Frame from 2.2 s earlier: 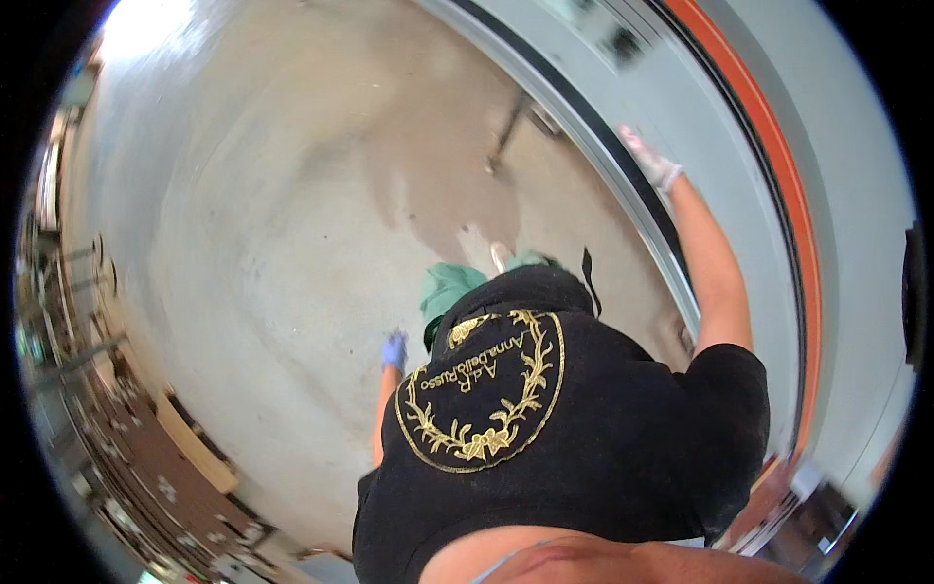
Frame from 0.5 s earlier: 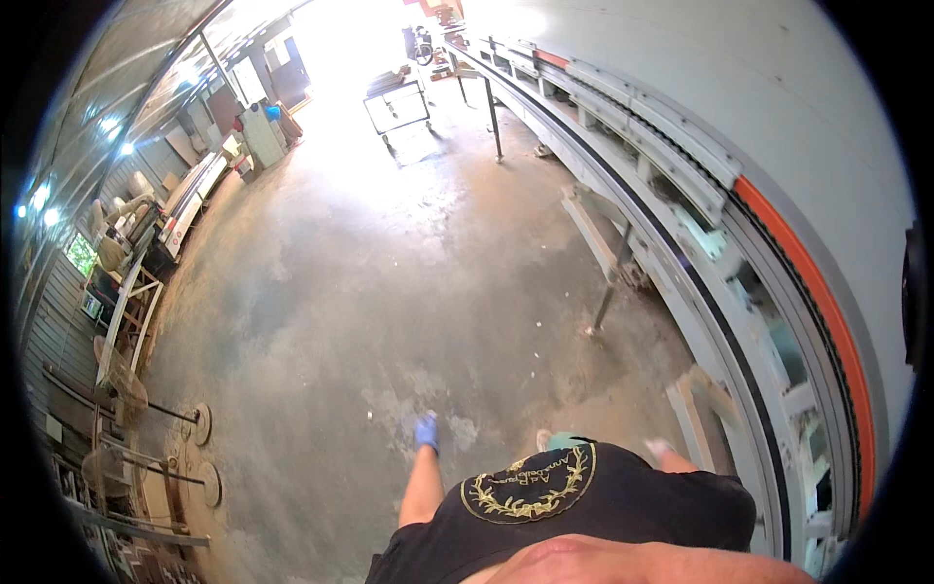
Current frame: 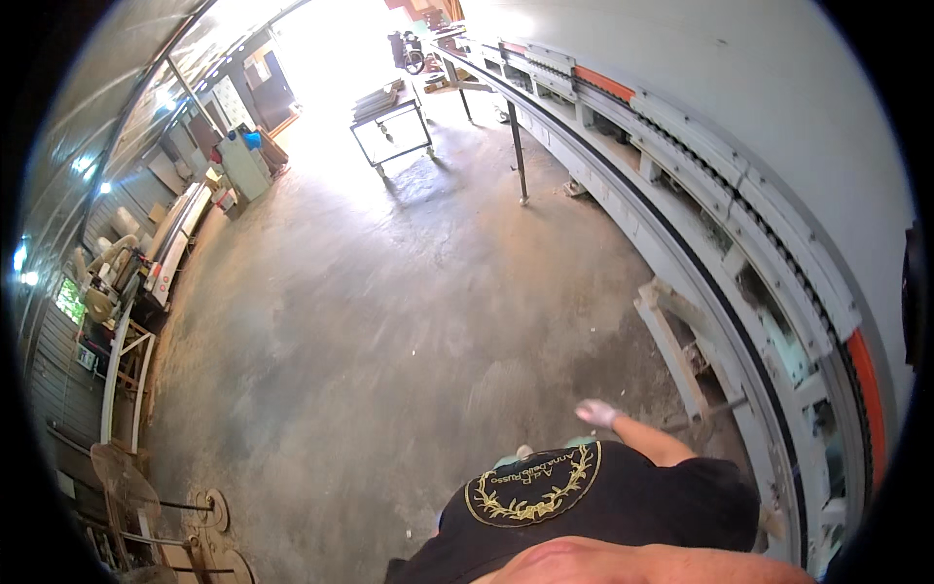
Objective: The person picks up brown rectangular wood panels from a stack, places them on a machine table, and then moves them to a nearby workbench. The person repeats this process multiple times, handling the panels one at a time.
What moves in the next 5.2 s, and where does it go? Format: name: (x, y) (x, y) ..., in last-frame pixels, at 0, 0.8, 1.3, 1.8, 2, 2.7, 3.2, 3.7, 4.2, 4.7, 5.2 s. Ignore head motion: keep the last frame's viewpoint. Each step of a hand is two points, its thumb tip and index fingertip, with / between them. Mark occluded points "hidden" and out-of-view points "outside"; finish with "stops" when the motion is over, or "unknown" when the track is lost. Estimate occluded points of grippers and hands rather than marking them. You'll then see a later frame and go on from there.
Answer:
brown wood panel with white label: hidden (381, 91) (381, 91) (381, 91) (381, 91) (381, 91) (381, 91) (383, 91) (413, 69) (432, 54) (439, 46)
left hand: (459, 494)/(452, 496) (430, 303)/(426, 311) (418, 156)/(416, 160) (418, 169)/(416, 176) (414, 135)/(411, 142) (407, 83)/(406, 88) (399, 82)/(401, 82) (403, 81)/(404, 86) (429, 53)/(430, 56) (444, 51)/(444, 53) (448, 49)/(451, 51)
right hand: (578, 414)/(580, 409) (468, 176)/(471, 179) (496, 152)/(500, 157) (447, 95)/(448, 97) (448, 88)/(450, 90) (427, 64)/(425, 65) (409, 63)/(408, 66) (390, 74)/(386, 77) (390, 76)/(390, 80) (410, 63)/(412, 66) (428, 56)/(430, 60)

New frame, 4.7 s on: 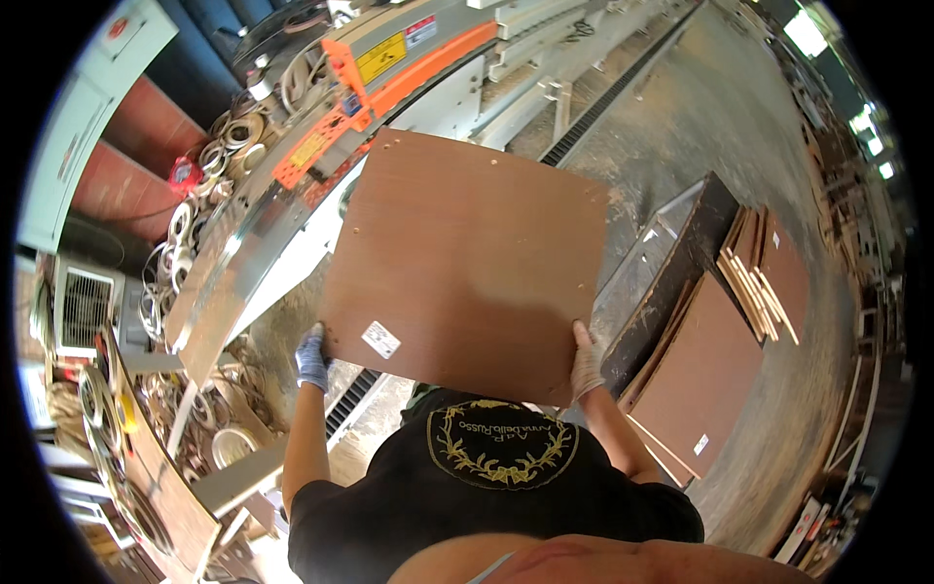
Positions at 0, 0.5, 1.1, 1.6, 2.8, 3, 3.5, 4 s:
brown wood panel with white label: (464, 263) (352, 284) (363, 294) (415, 263) (552, 134) stops
brown wood panel with white label: (700, 372) (700, 372) (700, 372) (700, 372) (587, 412) (479, 409) (322, 370) (334, 346)
left hand: (320, 325)/(324, 324) (286, 331)/(286, 324) (289, 328)/(305, 317) (335, 310)/(309, 295) (457, 434)/(453, 433) (337, 431)/(345, 429) (291, 402)/(299, 384) (287, 384)/(305, 369)
right hand: (578, 325)/(571, 321) (411, 360)/(416, 350) (401, 339)/(420, 342) (581, 414)/(595, 399) (638, 451)/(629, 442) (588, 414)/(575, 405) (400, 386)/(415, 370) (388, 380)/(435, 370)

